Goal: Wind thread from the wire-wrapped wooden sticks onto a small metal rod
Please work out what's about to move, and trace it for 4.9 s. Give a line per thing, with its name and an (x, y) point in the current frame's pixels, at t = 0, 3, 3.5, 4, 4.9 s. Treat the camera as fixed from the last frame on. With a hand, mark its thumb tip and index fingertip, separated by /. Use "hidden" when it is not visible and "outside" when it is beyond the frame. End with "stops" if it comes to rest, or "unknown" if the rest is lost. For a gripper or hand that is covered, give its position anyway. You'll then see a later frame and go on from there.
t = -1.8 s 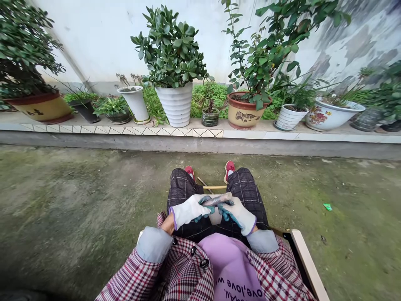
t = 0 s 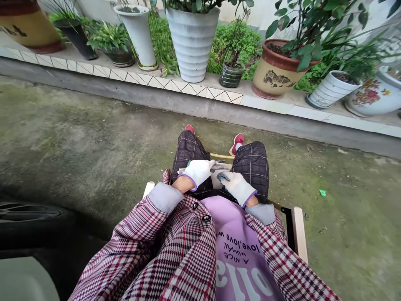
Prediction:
wire-wrapped wooden stick: (212, 167) hidden (233, 125) stops

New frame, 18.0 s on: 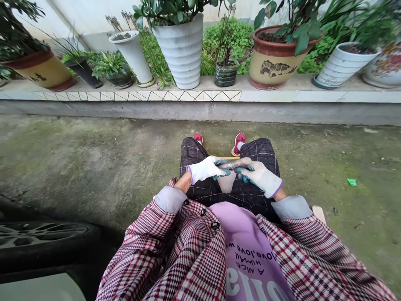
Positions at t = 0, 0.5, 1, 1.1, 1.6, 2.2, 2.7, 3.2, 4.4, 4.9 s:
wire-wrapped wooden stick: (231, 165) (227, 172) (231, 163) (227, 158) (228, 176) (228, 161) (227, 175) (231, 165) (230, 162) (228, 175)
left hand: (228, 171)/(229, 168) (225, 177)/(226, 174) (229, 171)/(230, 167) (228, 166)/(229, 164) (226, 179)/(228, 176) (230, 169)/(230, 166) (225, 179)/(227, 176) (226, 163)/(218, 177) (230, 172)/(233, 166) (225, 177)/(227, 174)
right hand: (239, 170)/(236, 172) (236, 176)/(233, 177) (241, 169)/(237, 171) (238, 172)/(233, 173) (239, 173)/(236, 173) (237, 173)/(233, 173) (236, 174)/(234, 176) (240, 171)/(237, 173) (238, 171)/(235, 172) (235, 177)/(233, 177)

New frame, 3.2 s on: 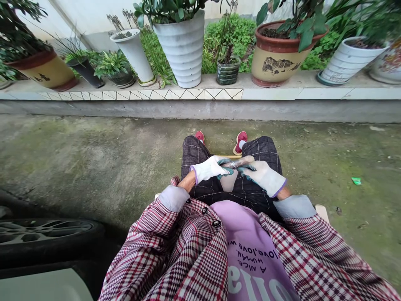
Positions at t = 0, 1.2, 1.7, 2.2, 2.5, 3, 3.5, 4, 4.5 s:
wire-wrapped wooden stick: (233, 164) (232, 161) (230, 174) (233, 165) (229, 159) (234, 180) (232, 162) (230, 176) (230, 158)
left hand: (228, 162)/(219, 176) (231, 170)/(235, 164) (226, 175)/(228, 173) (229, 176)/(233, 170) (229, 167)/(230, 163) (226, 186)/(228, 184) (232, 171)/(236, 160) (227, 180)/(228, 178) (232, 168)/(233, 165)

